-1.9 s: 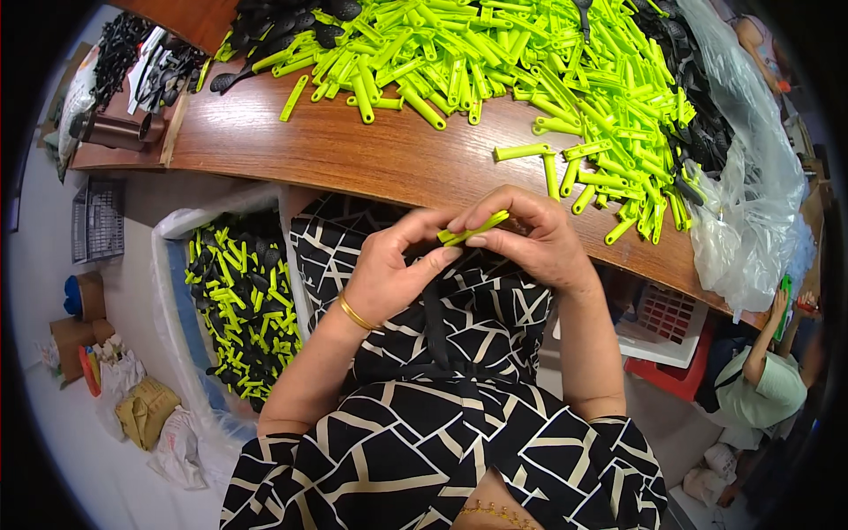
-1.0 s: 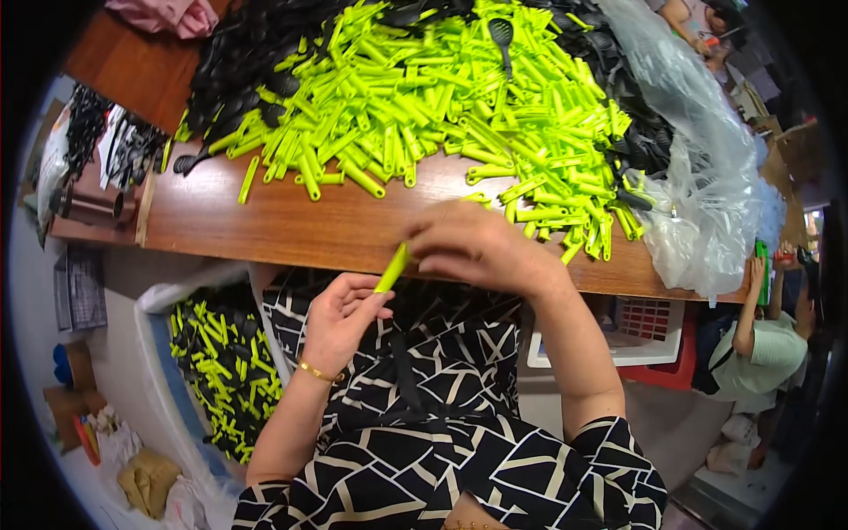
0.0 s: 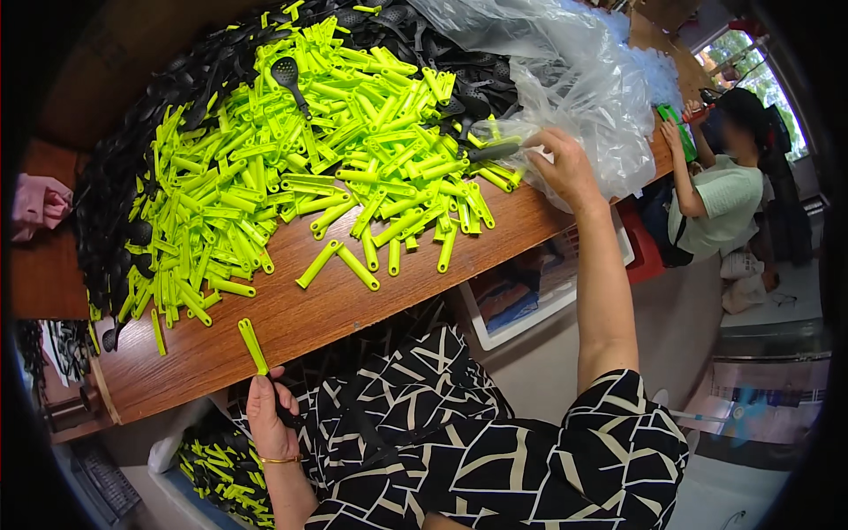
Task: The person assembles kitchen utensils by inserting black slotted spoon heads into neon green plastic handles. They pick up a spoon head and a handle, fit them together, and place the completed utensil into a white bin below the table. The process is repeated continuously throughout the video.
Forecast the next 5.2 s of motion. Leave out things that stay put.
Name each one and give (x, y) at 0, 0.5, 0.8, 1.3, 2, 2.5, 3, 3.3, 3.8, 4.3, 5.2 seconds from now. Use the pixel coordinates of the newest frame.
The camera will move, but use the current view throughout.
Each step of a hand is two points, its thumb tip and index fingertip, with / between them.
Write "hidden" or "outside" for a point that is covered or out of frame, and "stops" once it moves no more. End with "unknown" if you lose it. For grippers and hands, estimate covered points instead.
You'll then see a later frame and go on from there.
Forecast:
black spoon with neon green handle: (262, 368) (263, 368) (262, 365) (266, 359) (277, 356) (270, 359) (276, 364) (272, 365) hidden hidden hidden
small hammer with black grip: (501, 150) (563, 135) (561, 192) (594, 159) (294, 322) (308, 323) (295, 347) (319, 277) (568, 181) (558, 192) (558, 192)
left hand: (259, 376)/(278, 369) (275, 381)/(281, 367) (274, 378)/(281, 368) (277, 374)/(287, 362) (283, 371)/(292, 360) (274, 374)/(291, 359) (284, 376)/(290, 364) (280, 381)/(282, 366) (265, 495)/(259, 502) (226, 404)/(205, 389) (244, 269)/(238, 252)
right hand: (530, 155)/(530, 144) (560, 138)/(565, 121) (571, 221)/(567, 202) (595, 207)/(587, 172) (360, 319)/(330, 308) (366, 313)/(339, 302) (352, 336)/(320, 330) (377, 284)/(354, 264) (560, 207)/(575, 184) (474, 194)/(470, 178) (315, 256)/(311, 248)

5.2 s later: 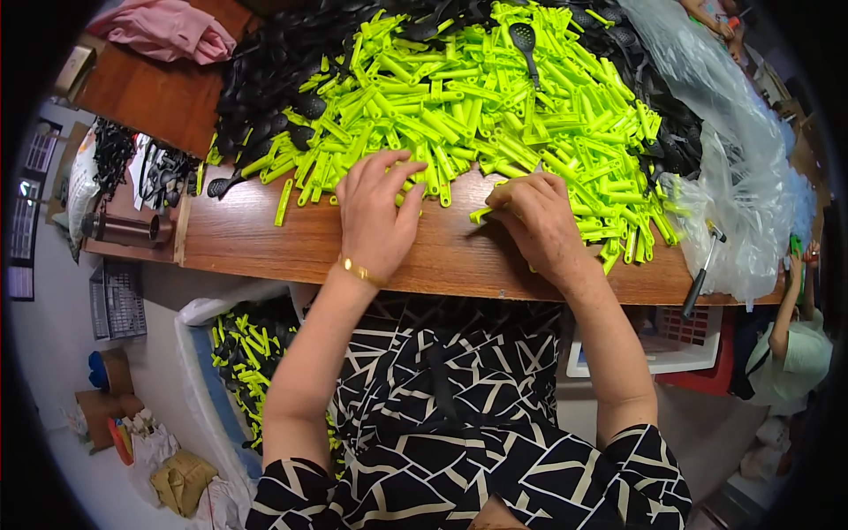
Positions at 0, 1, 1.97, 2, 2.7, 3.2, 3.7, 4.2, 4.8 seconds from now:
black slotted spoon head: (525, 45) (504, 160) (429, 341) (427, 343) (420, 324) (417, 325) (414, 326) (442, 325) (456, 316)
neon green handle half: (488, 211) (568, 158) (500, 282) (495, 283) (436, 237) (435, 237) (431, 239) (461, 230) (475, 216)
neon green handle half: hidden hidden hidden hidden hidden hidden hidden (496, 195) (485, 219)
left hand: (419, 189)/(420, 171) (501, 168)/(511, 152) (468, 299)/(486, 292) (463, 308)/(482, 300) (433, 272)/(441, 259) (432, 273)/(439, 261) (429, 272)/(434, 261) (460, 268)/(463, 254) (476, 258)/(479, 240)
right hand: (494, 213)/(497, 204) (572, 174)/(566, 153) (503, 286)/(482, 278) (496, 295)/(474, 289) (541, 170)/(536, 160) (526, 183)/(521, 174) (517, 155)/(517, 146) (501, 200)/(498, 151) (490, 221)/(484, 184)

